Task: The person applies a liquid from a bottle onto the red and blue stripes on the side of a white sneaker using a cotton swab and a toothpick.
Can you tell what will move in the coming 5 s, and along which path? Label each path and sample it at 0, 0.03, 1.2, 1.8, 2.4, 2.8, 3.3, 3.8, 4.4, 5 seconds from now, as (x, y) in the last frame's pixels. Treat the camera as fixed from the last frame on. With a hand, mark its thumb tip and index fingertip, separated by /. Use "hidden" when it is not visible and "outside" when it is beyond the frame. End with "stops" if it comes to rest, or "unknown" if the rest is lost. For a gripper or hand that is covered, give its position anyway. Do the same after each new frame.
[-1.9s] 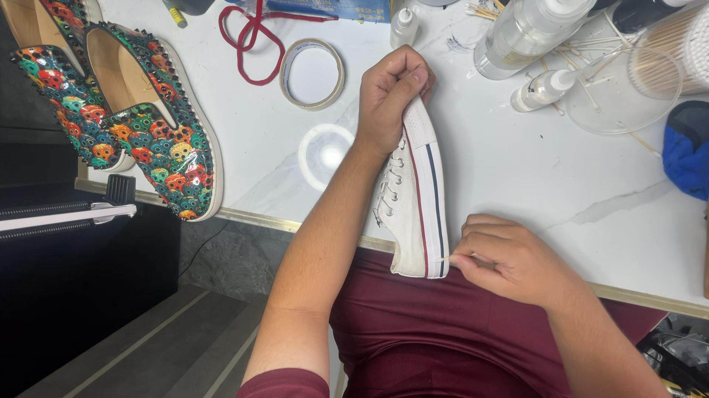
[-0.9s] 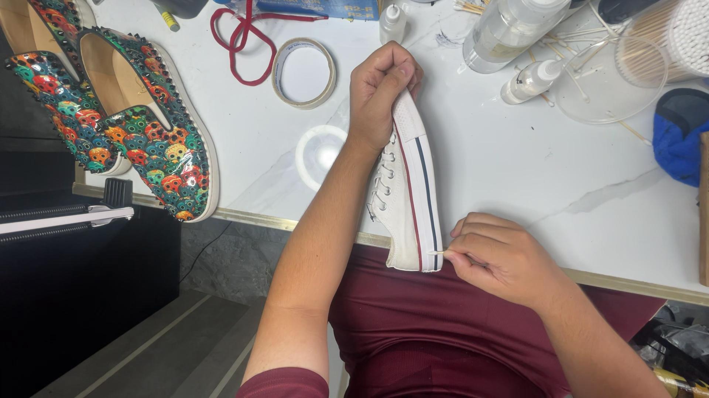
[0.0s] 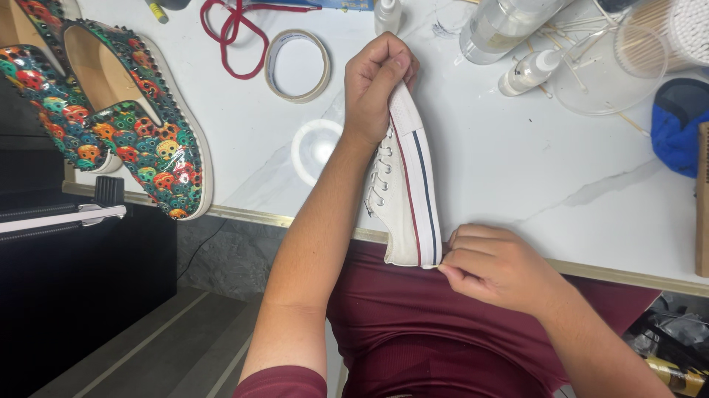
white sneaker with red and blue stripes: (405, 179) (406, 179) (432, 164) (432, 159) (441, 153) (439, 149) (451, 139) (456, 151) (446, 149) (425, 172)
wooden cotton swab: (452, 270) (452, 271) (501, 209) (498, 185) (495, 160) (468, 108) (564, 164) (561, 152) (525, 144) (506, 193)
left hand: (403, 59)/(404, 75) (403, 59)/(405, 75) (367, 52)/(376, 64) (370, 49)/(379, 63) (363, 34)/(390, 53) (371, 34)/(396, 55) (368, 50)/(405, 61) (311, 32)/(385, 78) (339, 56)/(374, 73) (378, 36)/(404, 85)
right hand: (444, 270)/(454, 269) (445, 271)/(453, 269) (500, 218)/(504, 203) (487, 201)/(479, 177) (512, 181)/(500, 156) (477, 126)/(469, 103) (569, 164)/(561, 161) (564, 155)/(556, 149) (533, 144)/(523, 141) (520, 198)/(499, 204)

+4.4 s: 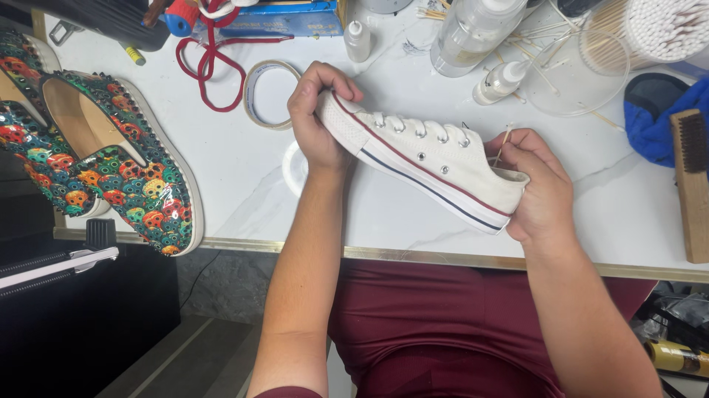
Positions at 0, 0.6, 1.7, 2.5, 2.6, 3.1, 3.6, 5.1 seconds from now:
white sneaker with red and blue stripes: (424, 161) (406, 186) (387, 194) (391, 196) (394, 199) (408, 198) (409, 192) (407, 191)
wooden cotton swab: (502, 147) (489, 198) (430, 248) (448, 233) (456, 210) (489, 151) (454, 117) hidden
left hand: (306, 84)/(344, 96) (343, 60)/(375, 103) (360, 75)/(376, 97) (357, 75)/(365, 99) (365, 83)/(371, 102) (394, 112)/(407, 91) (444, 127)/(453, 96) (437, 86)/(431, 82)
right hand: (509, 147)/(499, 145) (503, 202)/(484, 210) (436, 238)/(428, 245) (451, 224)/(442, 227) (466, 216)/(453, 217) (492, 153)/(489, 136) (458, 127)/(465, 123) (694, 49)/(693, 48)

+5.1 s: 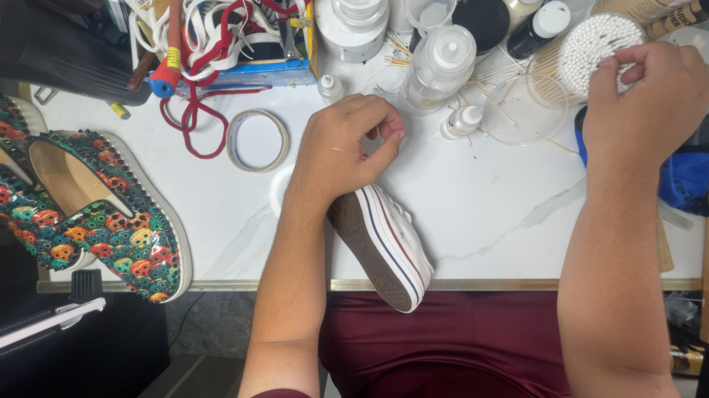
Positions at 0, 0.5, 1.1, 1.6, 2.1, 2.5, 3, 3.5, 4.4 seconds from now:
wooden cotton swab: hidden (649, 76) (609, 112) (417, 142) (401, 134) stops
small clear dropper bottle: (461, 123) (461, 123) (461, 123) (461, 123) (473, 153) (465, 156) (466, 157) (468, 159) (458, 139)
left hand: (398, 135)/(393, 132) (399, 135)/(392, 131) (422, 157)/(417, 129) (408, 150)/(401, 145) (394, 139)/(391, 132) (394, 139)/(391, 132) (395, 139)/(391, 132) (393, 140)/(391, 133) (398, 138)/(396, 129)
right hand: (620, 87)/(618, 87) (625, 77)/(633, 67) (617, 130)/(624, 124) (456, 161)/(507, 122) (454, 159)/(479, 131) (454, 166)/(470, 138) (454, 165)/(469, 138) (457, 167)/(472, 140) (450, 151)/(478, 128)

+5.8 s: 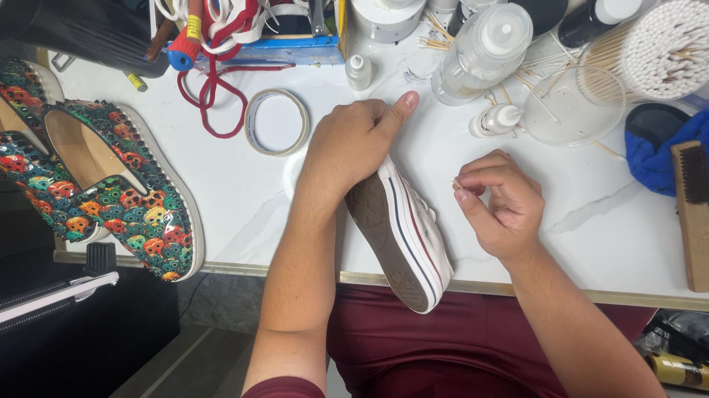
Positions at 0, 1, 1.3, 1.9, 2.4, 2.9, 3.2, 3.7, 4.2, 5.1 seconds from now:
white sneaker with red and blue stripes: (397, 224) (396, 214) (396, 213) (397, 213) (398, 212) (397, 212) (399, 211) (404, 209) stops
wooden cotton swab: (459, 185) (427, 194) (429, 189) (432, 186) (434, 185) (429, 195) (428, 197) (440, 192) stops
left hand: (414, 95)/(389, 140) (421, 99)/(419, 128) (426, 97)/(421, 125) (428, 98)/(423, 125) (430, 97)/(422, 124) (428, 95)/(422, 124) (428, 94)/(423, 126) (428, 89)/(424, 120) stops
right hand: (458, 187)/(464, 183) (425, 192)/(434, 185) (428, 186)/(435, 180) (429, 183)/(431, 176) (429, 186)/(430, 177) (427, 192)/(430, 185) (426, 195)/(428, 186) (435, 186)/(437, 181) (433, 183)/(439, 181) (438, 187)/(437, 185)

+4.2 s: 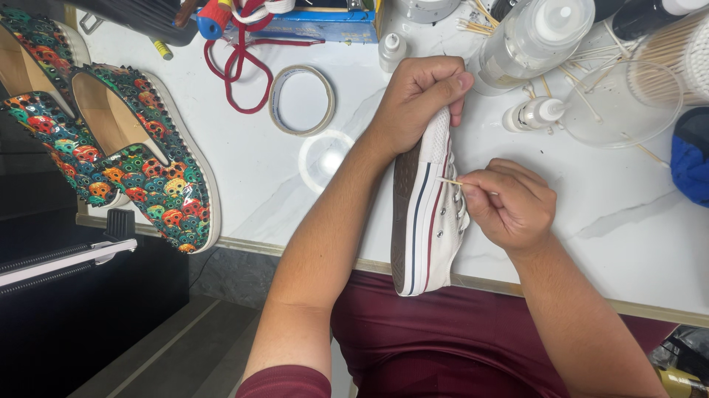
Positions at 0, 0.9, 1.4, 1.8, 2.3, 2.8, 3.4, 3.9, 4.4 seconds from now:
wooden cotton swab: (466, 185) (468, 183) (468, 192) (468, 181) (474, 195) (477, 190) (470, 200) (474, 207) (479, 221)
right hand: (461, 178)/(467, 176) (465, 182)/(463, 179) (464, 188)/(465, 185) (468, 181)/(465, 178) (468, 190)/(470, 184) (472, 183)/(477, 181) (469, 202)/(470, 190) (472, 211)/(470, 202) (474, 224)/(469, 214)

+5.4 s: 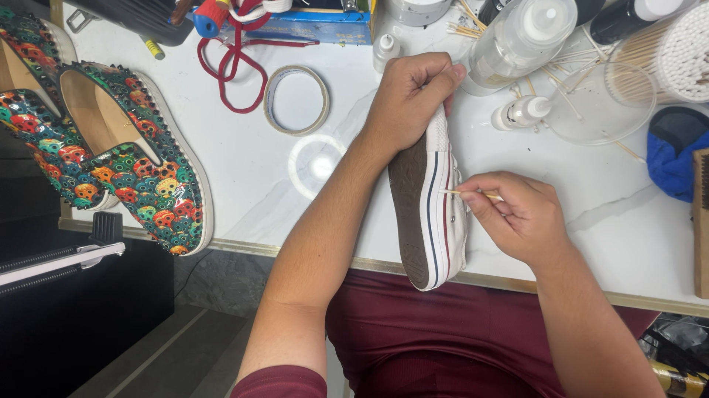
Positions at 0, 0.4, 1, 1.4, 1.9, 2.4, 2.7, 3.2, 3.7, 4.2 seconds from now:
wooden cotton swab: (473, 195) (469, 216) (463, 209) (468, 216) (462, 222) (456, 242) (456, 266) (453, 269) (453, 283) (451, 286)
left hand: (459, 70)/(443, 103) (459, 68)/(444, 102) (459, 68)/(445, 101) (458, 67)/(443, 103) (459, 67)/(445, 101) (448, 62)/(447, 98) (446, 63)/(441, 98) stops
right hand: (468, 196)/(465, 187) (463, 218)/(460, 211) (462, 213)/(462, 204) (461, 220)/(462, 211) (461, 221)/(465, 217) (449, 245)/(457, 241) (453, 265)/(456, 261) (449, 267)/(454, 263) (444, 284)/(453, 277) (444, 289)/(451, 281)

